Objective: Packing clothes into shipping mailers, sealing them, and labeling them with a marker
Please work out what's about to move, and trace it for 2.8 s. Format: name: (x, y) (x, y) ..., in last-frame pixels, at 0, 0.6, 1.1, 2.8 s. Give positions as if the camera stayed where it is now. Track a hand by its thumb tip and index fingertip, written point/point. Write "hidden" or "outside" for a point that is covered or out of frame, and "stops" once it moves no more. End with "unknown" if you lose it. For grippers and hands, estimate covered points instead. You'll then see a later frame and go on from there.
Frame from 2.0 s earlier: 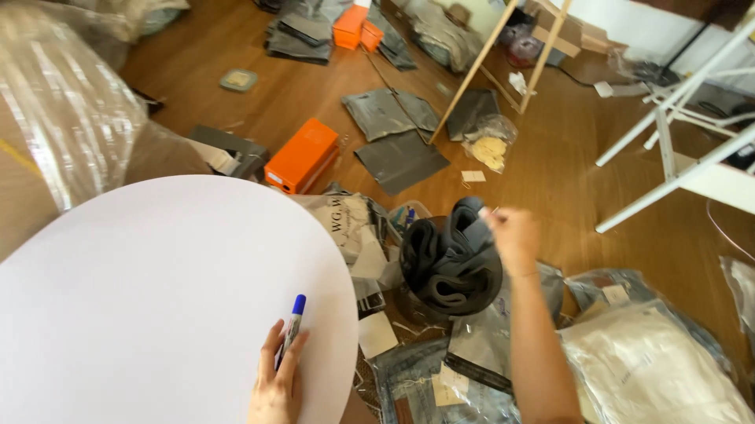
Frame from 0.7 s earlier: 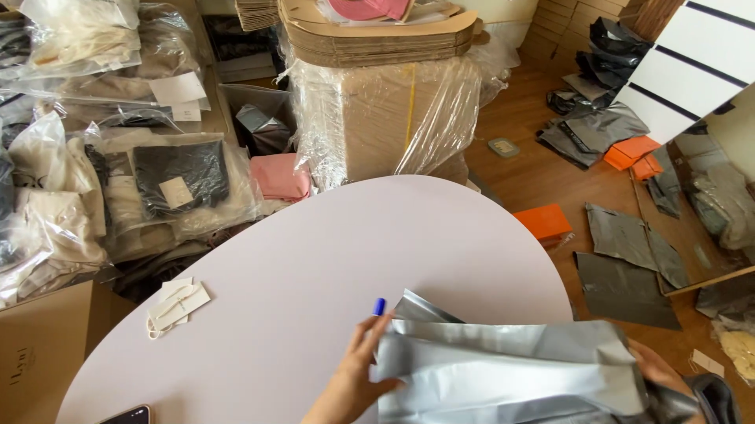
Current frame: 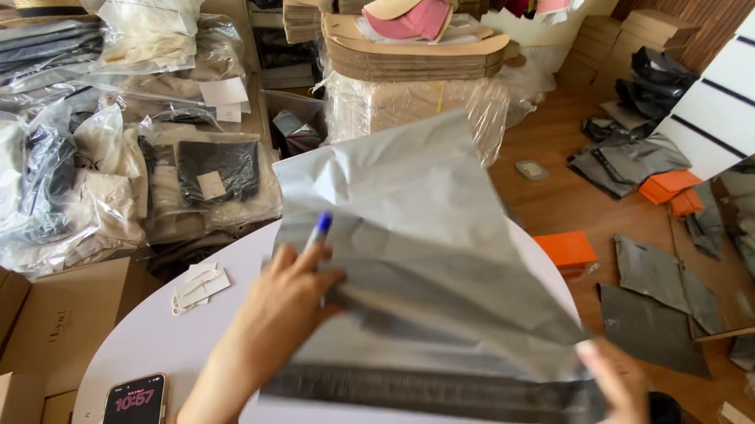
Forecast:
gray plastic shipping mailer: (419, 271) (401, 307) (397, 286) (397, 286)
blue marker: (316, 238) (335, 290) (257, 325) hidden
blue marker cap: (324, 221) (333, 279) (244, 315) hidden
left hand: (341, 309)/(341, 281) (341, 323)/(352, 304) (265, 359)/(273, 326) unknown
right hand: (584, 346)/(578, 345) (438, 386)/(436, 343) (467, 349)/(463, 327) outside

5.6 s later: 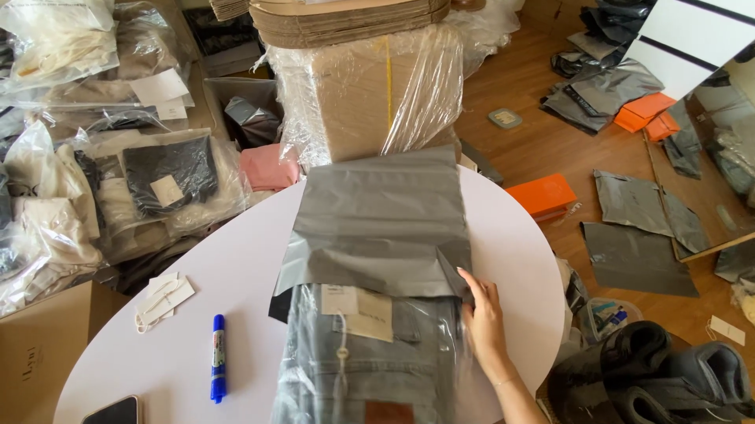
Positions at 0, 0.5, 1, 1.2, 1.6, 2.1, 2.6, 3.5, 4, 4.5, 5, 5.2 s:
gray plastic shipping mailer: (380, 230) (384, 232) (383, 264) (379, 194) (386, 256) (395, 273) (411, 272) (392, 278) stops
blue marker: (218, 357) (218, 357) (218, 357) (218, 357) (218, 357) (218, 357) (218, 357) (335, 349) (446, 271) (372, 314) stops
folded jeans in clear plastic bag: (368, 359) (368, 359) (396, 329) (375, 268) hidden hidden hidden hidden hidden hidden hidden hidden
blue marker cap: (218, 323) (218, 323) (218, 323) (218, 323) (218, 323) (218, 323) (218, 323) (338, 367) (340, 361) (342, 355) stops
right hand: (471, 309)/(463, 272) (472, 321)/(483, 321) (445, 320)/(444, 321) (469, 240)/(464, 247) (499, 305)/(485, 299) (530, 313)/(523, 309) (414, 291)/(423, 257) (321, 364)/(317, 358) (430, 267)/(413, 264) (339, 298)/(341, 297) (352, 297)/(355, 307) (347, 295)/(347, 301)

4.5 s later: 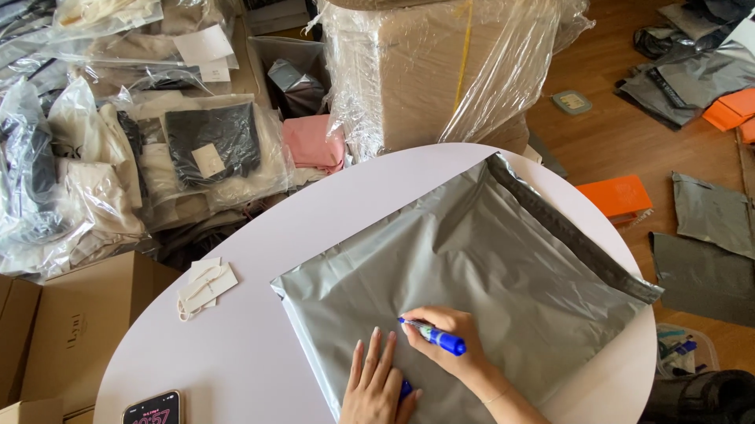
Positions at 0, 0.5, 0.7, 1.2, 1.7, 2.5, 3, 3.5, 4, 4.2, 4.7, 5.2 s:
blue marker: (434, 336) (441, 333) (436, 331) (451, 327) (452, 324) (460, 321) (460, 317) (463, 317) (465, 309) (473, 314) (473, 307) (481, 306)
right hand: (406, 323)/(407, 321) (418, 320)/(420, 332) (413, 318)/(412, 324) (429, 313)/(426, 322) (430, 311)/(429, 319) (439, 305)/(436, 316) (441, 302)/(439, 314) (440, 301)/(435, 309) (445, 294)/(443, 300) (448, 297)/(447, 308) (452, 291)/(448, 297) (459, 289)/(454, 296)

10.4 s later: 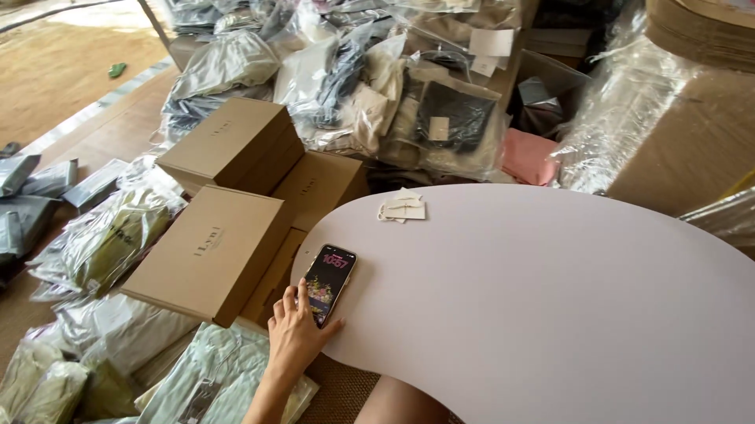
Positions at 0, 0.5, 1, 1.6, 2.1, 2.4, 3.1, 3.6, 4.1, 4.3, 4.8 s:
smartphone: (326, 284) (423, 285) (697, 243) (627, 227) (618, 222) (621, 219) (608, 223) stops
left hand: (343, 320)/(299, 280) (420, 331)/(386, 253) (636, 219)/(661, 231) (615, 204)/(601, 223) (596, 184)/(581, 216) (601, 178)/(598, 210) (595, 185)/(587, 215) (598, 183)/(599, 213) (593, 177)/(590, 214) (591, 184)/(560, 212) (611, 199)/(569, 218)

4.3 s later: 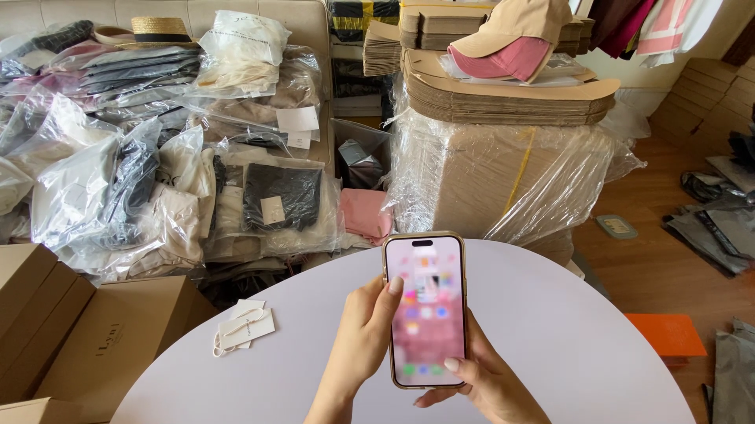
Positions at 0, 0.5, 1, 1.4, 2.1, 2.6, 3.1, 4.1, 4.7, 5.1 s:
smartphone: (426, 310) (423, 310) (425, 311) (421, 313) (442, 312) (455, 312) (461, 313) (456, 311) stops
left hand: (399, 277)/(383, 313) (420, 288)/(394, 315) (392, 274)/(391, 320) (386, 272)/(376, 327) (392, 288)/(428, 314) (409, 301)/(426, 327) (421, 308)/(446, 319) (426, 310)/(450, 294) stops
right hand: (444, 360)/(437, 296) (440, 367)/(432, 294) (448, 352)/(435, 295) (443, 353)/(431, 300) (468, 358)/(451, 300) (468, 362)/(472, 290) (464, 356)/(469, 290) (463, 394)/(473, 289) (444, 384)/(470, 289) (454, 381)/(467, 289)

